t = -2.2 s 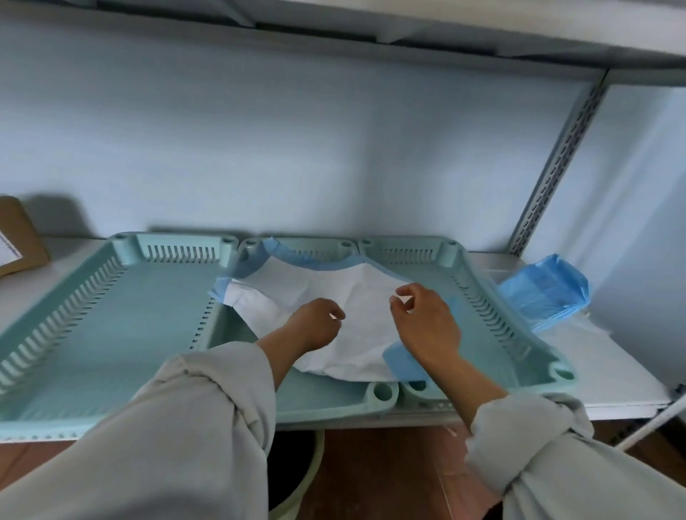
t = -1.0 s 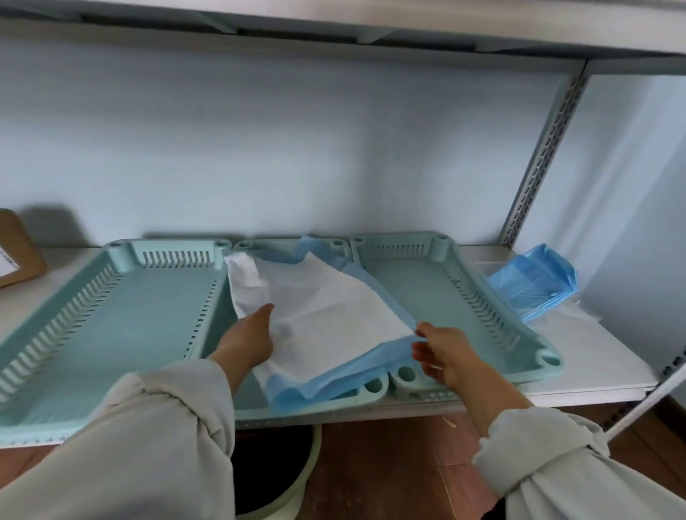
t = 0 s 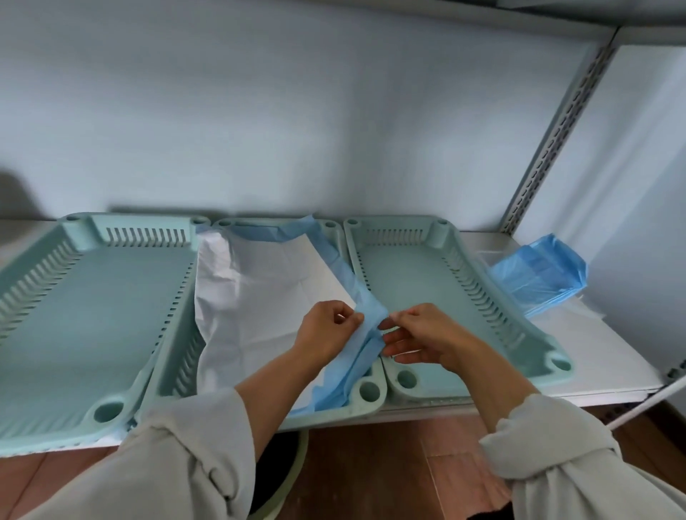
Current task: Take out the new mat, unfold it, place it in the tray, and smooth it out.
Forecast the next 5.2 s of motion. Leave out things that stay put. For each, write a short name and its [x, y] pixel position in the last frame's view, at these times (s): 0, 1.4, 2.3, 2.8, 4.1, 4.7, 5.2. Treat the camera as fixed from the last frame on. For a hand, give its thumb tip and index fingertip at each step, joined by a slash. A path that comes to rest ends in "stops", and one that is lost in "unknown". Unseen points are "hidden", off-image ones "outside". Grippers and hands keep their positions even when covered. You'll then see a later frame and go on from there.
white absorbent mat with blue border: [281, 311] [293, 317] [357, 309] [360, 304] [340, 321] [348, 322] [358, 315]
left hand: [361, 309]/[357, 322] [251, 340]/[245, 320] [333, 315]/[327, 291] [422, 372]/[403, 299] [296, 397]/[320, 366] [412, 368]/[396, 329] [371, 350]/[364, 315]
right hand: [388, 318]/[379, 333] [382, 315]/[382, 323] [432, 300]/[439, 320] [460, 266]/[444, 264] [435, 367]/[433, 325] [436, 354]/[455, 345] [422, 342]/[445, 343]

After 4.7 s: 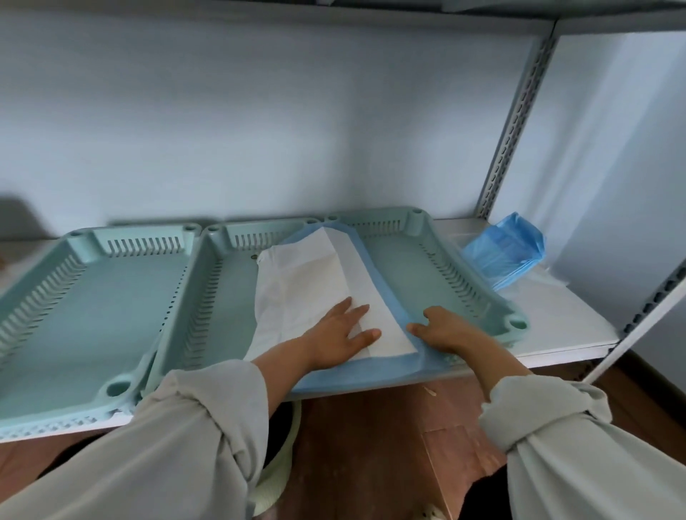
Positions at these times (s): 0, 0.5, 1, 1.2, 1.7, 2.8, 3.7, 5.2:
white absorbent mat with blue border: [325, 300] [336, 295] [316, 302] [312, 305] [295, 302] [303, 296] [305, 302] [297, 279]
left hand: [379, 332]/[368, 303] [347, 323]/[341, 295] [277, 313]/[262, 299] [266, 306]/[251, 297] [253, 305]/[248, 263] [252, 307]/[257, 316] [244, 324]/[256, 314] [257, 160]/[259, 170]
right hand: [406, 322]/[425, 315] [394, 314]/[413, 312] [319, 310]/[315, 289] [295, 304]/[292, 287] [257, 268]/[230, 266] [242, 330]/[270, 329] [273, 324]/[279, 324] [276, 269]/[273, 269]

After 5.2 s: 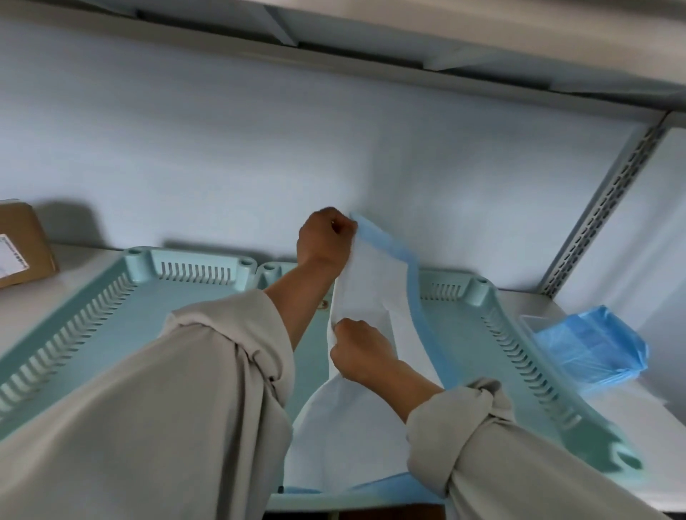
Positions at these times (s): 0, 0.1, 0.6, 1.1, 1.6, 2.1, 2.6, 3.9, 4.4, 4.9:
white absorbent mat with blue border: [370, 359] [369, 361] [347, 372] [356, 374] [395, 363] [483, 369] [491, 378] [479, 377] stops
left hand: [348, 220]/[349, 231] [345, 212]/[346, 223] [317, 326]/[305, 333] [287, 368]/[298, 354] [328, 358]/[336, 313] [433, 367]/[422, 352] [442, 386]/[440, 343] [434, 388]/[428, 379] [417, 369]/[412, 358] [447, 367]/[442, 354]
right hand: [345, 340]/[339, 337] [347, 346]/[341, 344] [325, 350]/[339, 319] [426, 369]/[435, 371] [477, 360]/[468, 358] [558, 385]/[562, 380] [573, 388]/[571, 378] [489, 398]/[480, 377] [451, 388]/[452, 363] [472, 390]/[465, 367]

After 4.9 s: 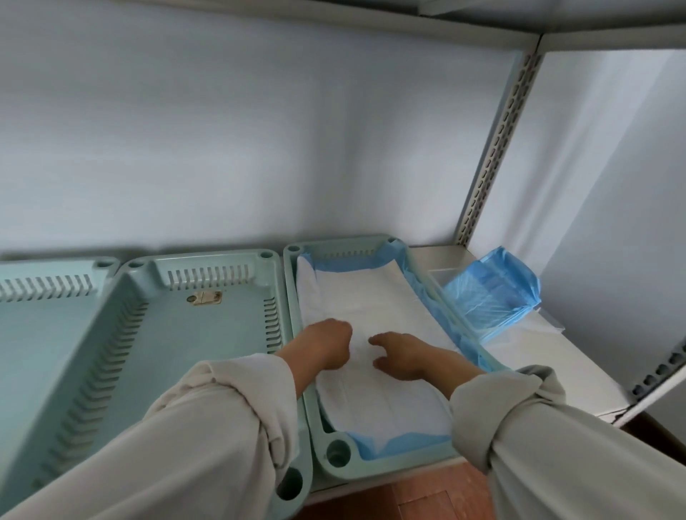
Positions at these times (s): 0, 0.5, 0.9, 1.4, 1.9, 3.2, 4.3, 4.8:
left hand: [344, 341]/[344, 328] [327, 313]/[323, 306] [328, 302]/[313, 285] [343, 299]/[316, 278] [359, 320]/[339, 287] [371, 446]/[350, 424] [377, 433]/[383, 359] [387, 427]/[389, 356]
right hand: [374, 360]/[370, 335] [351, 340]/[363, 304] [360, 310]/[372, 286] [368, 286]/[382, 269] [372, 308]/[381, 285] [458, 392]/[446, 387] [451, 429]/[450, 421] [421, 383]/[413, 361]

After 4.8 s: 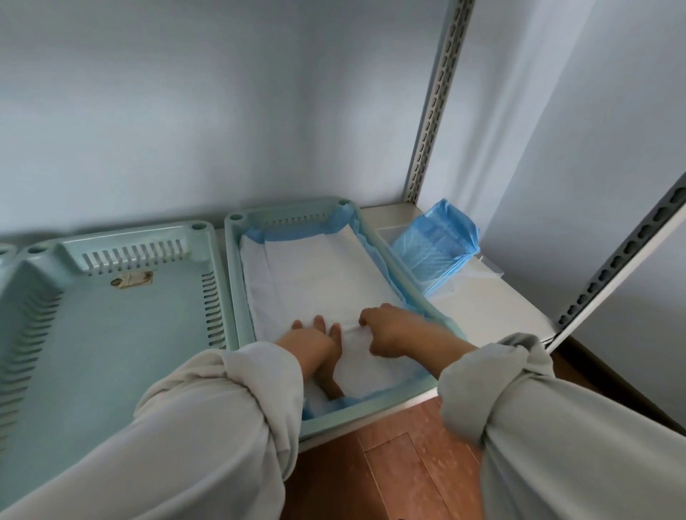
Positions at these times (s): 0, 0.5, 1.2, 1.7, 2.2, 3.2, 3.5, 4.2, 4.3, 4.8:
white absorbent mat with blue border: [435, 244] [435, 244] [434, 241] [425, 245] [420, 248] [183, 222] [145, 296] [117, 298] [115, 302] [123, 304]
left hand: [338, 386]/[338, 317] [355, 344]/[346, 302] [399, 275]/[406, 249] [399, 285]/[404, 252] [398, 282]/[402, 252] [165, 293]/[153, 226] [136, 359]/[117, 287] [79, 313]/[105, 316] [61, 307]/[94, 305] [111, 307]/[131, 298]
right hand: [370, 340]/[362, 319] [386, 322]/[380, 302] [438, 253]/[437, 240] [432, 252]/[427, 245] [428, 243]/[428, 239] [218, 224]/[221, 240] [159, 292]/[163, 308] [137, 259]/[123, 285] [143, 296]/[142, 285] [121, 318]/[101, 303]

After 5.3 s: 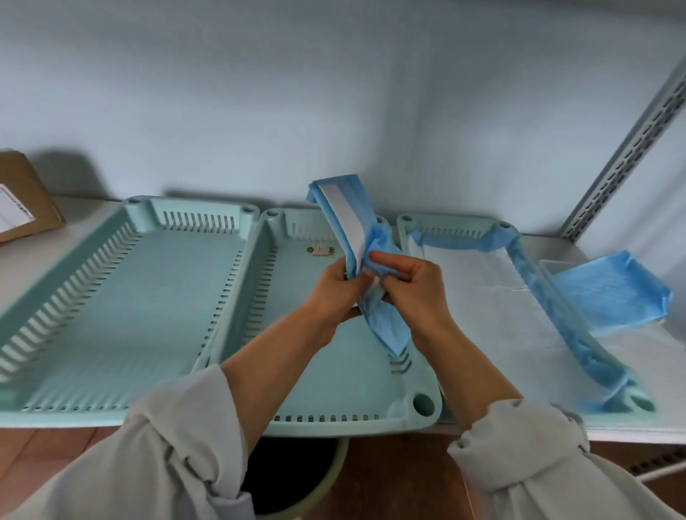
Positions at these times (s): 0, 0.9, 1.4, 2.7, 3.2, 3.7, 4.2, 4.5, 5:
white absorbent mat with blue border: [367, 263] [355, 264] [360, 278] [356, 294] [377, 307] [378, 307] [378, 308] [378, 310] [298, 305]
left hand: [371, 271]/[376, 261] [371, 271]/[367, 255] [360, 278]/[363, 273] [291, 260]/[300, 251] [338, 329]/[325, 308] [352, 332]/[324, 287] [349, 319]/[358, 290] [317, 266]/[334, 262] [247, 306]/[262, 273]
right hand: [384, 277]/[373, 252] [360, 280]/[356, 279] [356, 293]/[350, 266] [408, 302]/[426, 273] [349, 355]/[355, 340] [329, 377]/[350, 340] [342, 356]/[370, 307] [347, 303]/[356, 276] [250, 353]/[244, 329]

